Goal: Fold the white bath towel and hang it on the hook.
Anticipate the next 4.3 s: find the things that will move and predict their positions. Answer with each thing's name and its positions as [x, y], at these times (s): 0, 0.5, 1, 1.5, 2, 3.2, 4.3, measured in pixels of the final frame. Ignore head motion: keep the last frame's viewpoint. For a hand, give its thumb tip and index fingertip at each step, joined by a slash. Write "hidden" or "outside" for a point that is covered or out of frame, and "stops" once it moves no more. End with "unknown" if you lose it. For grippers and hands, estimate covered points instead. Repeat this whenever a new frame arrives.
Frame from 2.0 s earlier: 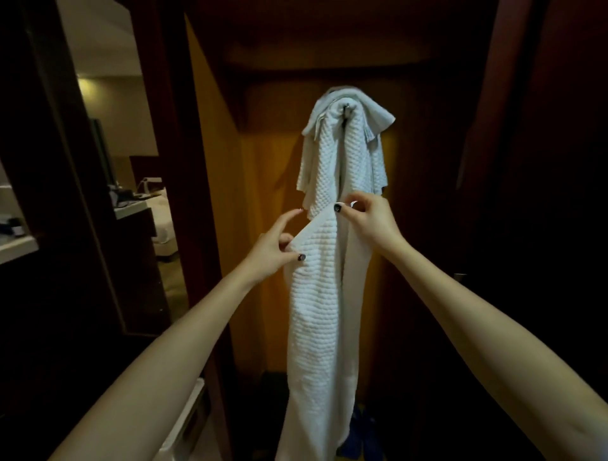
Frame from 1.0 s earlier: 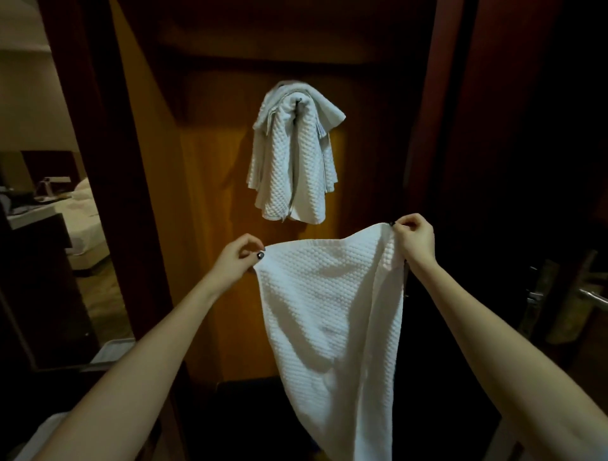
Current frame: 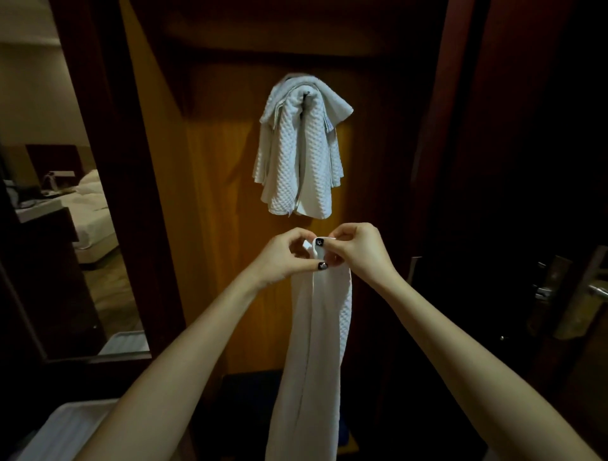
white textured bath towel: [313, 347] [337, 343] [330, 346] [321, 337] [298, 311] [336, 329] [341, 350]
left hand: [323, 265]/[320, 243] [327, 243]/[322, 238] [335, 246]/[329, 245] [306, 227]/[304, 226] [289, 203]/[284, 203] [280, 215]/[272, 218] [329, 248]/[333, 239]
right hand: [320, 239]/[327, 249] [343, 239]/[341, 244] [353, 242]/[352, 247] [350, 284]/[364, 282] [347, 251]/[343, 232] [396, 218]/[400, 218] [362, 262]/[358, 255]

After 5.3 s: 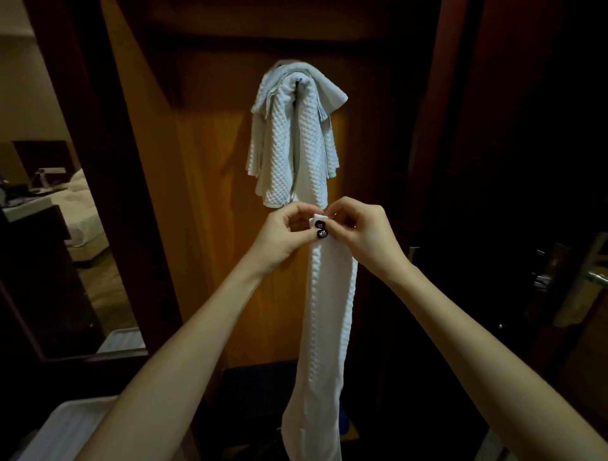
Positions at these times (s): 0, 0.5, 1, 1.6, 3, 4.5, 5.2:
white textured bath towel: [325, 337] [312, 332] [327, 319] [335, 294] [321, 273] [351, 217] [358, 164]
left hand: [324, 233]/[324, 214] [295, 210]/[308, 198] [311, 233]/[314, 205] [330, 175]/[333, 156] [326, 198]/[314, 162] [337, 196]/[326, 158] [340, 121]/[343, 107]
right hand: [321, 218]/[326, 219] [339, 221]/[357, 215] [337, 176]/[334, 142] [360, 231]/[354, 209] [339, 234]/[351, 191] [361, 166]/[355, 148] [366, 139]/[361, 114]

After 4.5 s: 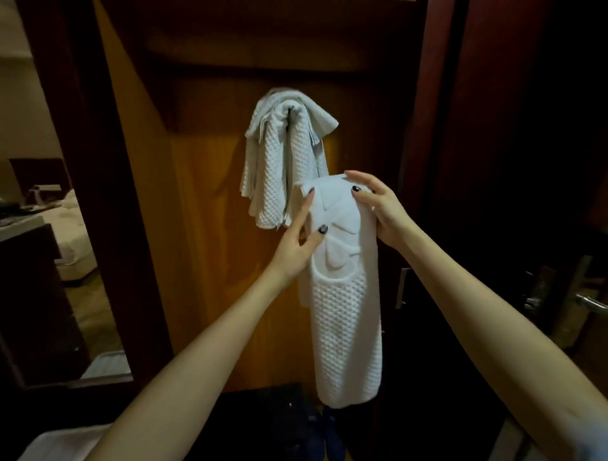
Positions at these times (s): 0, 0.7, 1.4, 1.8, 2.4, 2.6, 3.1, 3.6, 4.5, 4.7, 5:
white textured bath towel: [340, 242] [356, 184] [309, 140] [298, 136] [287, 140] [288, 131] [294, 97] [293, 55] [288, 88] [287, 87] [291, 90]
left hand: [326, 222]/[314, 186] [329, 150]/[331, 137] [292, 148]/[299, 126] [262, 149]/[286, 141] [270, 155]/[279, 143] [267, 143]/[278, 131] [248, 102]/[271, 77] [234, 50]/[267, 35] [251, 140]/[258, 114] [248, 139]/[257, 108] [242, 150]/[258, 121]
right hand: [349, 193]/[343, 176] [354, 166]/[350, 142] [321, 178]/[312, 140] [322, 153]/[321, 139] [315, 176]/[293, 159] [316, 172]/[303, 157] [341, 117]/[327, 87] [340, 65]/[324, 36] [328, 143]/[318, 112] [326, 152]/[329, 116] [337, 141]/[331, 112]

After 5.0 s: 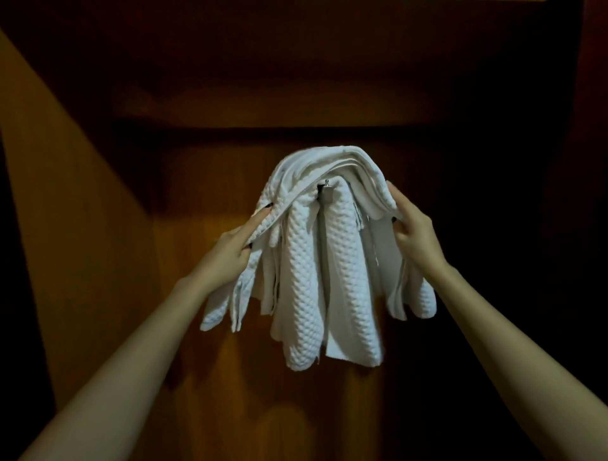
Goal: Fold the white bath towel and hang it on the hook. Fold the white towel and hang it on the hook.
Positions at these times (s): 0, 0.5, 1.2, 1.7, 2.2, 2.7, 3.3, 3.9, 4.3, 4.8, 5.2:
white textured bath towel: [328, 157] [358, 144] [337, 147] [336, 154] [332, 162] [337, 163] [452, 349] stops
left hand: [248, 244]/[272, 203] [306, 189]/[303, 147] [287, 179]/[291, 154] [288, 197]/[275, 164] [263, 240]/[266, 198] [280, 259]/[276, 220] [277, 426]/[283, 367] outside unknown
right hand: [398, 226]/[389, 183] [380, 199]/[370, 153] [360, 186]/[352, 147] [364, 213]/[366, 172] [390, 248]/[382, 197] [376, 257]/[376, 209] [356, 421]/[349, 365] outside outside outside outside

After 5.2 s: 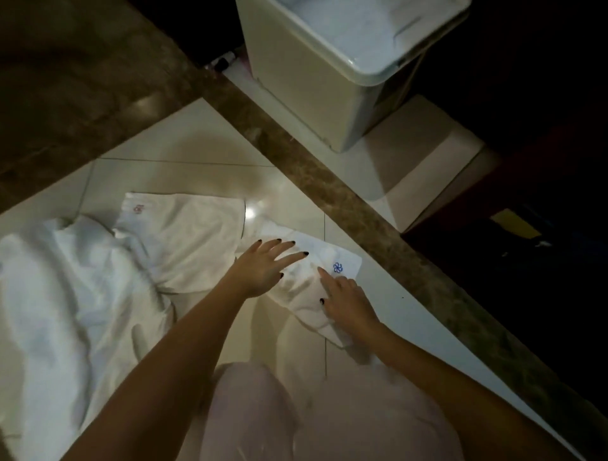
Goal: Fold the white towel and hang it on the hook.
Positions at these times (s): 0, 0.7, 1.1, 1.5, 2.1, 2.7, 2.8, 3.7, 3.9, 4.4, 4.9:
small white towel with blue logo: [306, 280] [316, 277] [377, 253] outside hidden hidden hidden hidden hidden hidden hidden
left hand: [281, 273]/[303, 249] [313, 259]/[329, 241] [402, 175]/[398, 183] unknown
right hand: [319, 297]/[320, 265] [350, 274]/[339, 275] [516, 213]/[474, 196] unknown

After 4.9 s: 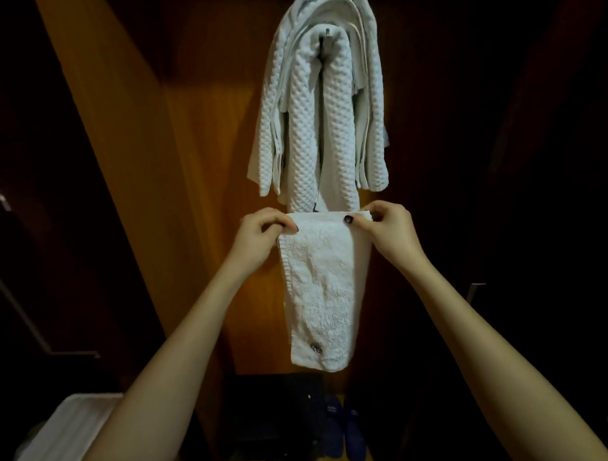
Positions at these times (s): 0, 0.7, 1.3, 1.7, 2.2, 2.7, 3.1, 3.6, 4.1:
small white towel with blue logo: [324, 287] [324, 290] [322, 294] [313, 303] [323, 274] [337, 236] [347, 235] [351, 235] [328, 143]
left hand: [280, 225]/[296, 225] [315, 260]/[318, 232] [315, 241]/[317, 225] [319, 236]/[313, 221] [313, 221]/[314, 188] [328, 270]/[336, 234] [313, 290]/[318, 267] [287, 271]/[292, 266] [252, 142]/[254, 130]
right hand: [347, 215]/[356, 220] [360, 242]/[349, 223] [345, 237]/[328, 216] [335, 227]/[344, 230] [332, 240]/[321, 214] [354, 200]/[344, 180] [381, 207]/[376, 184] [395, 221]/[401, 196] [384, 152]/[410, 100]

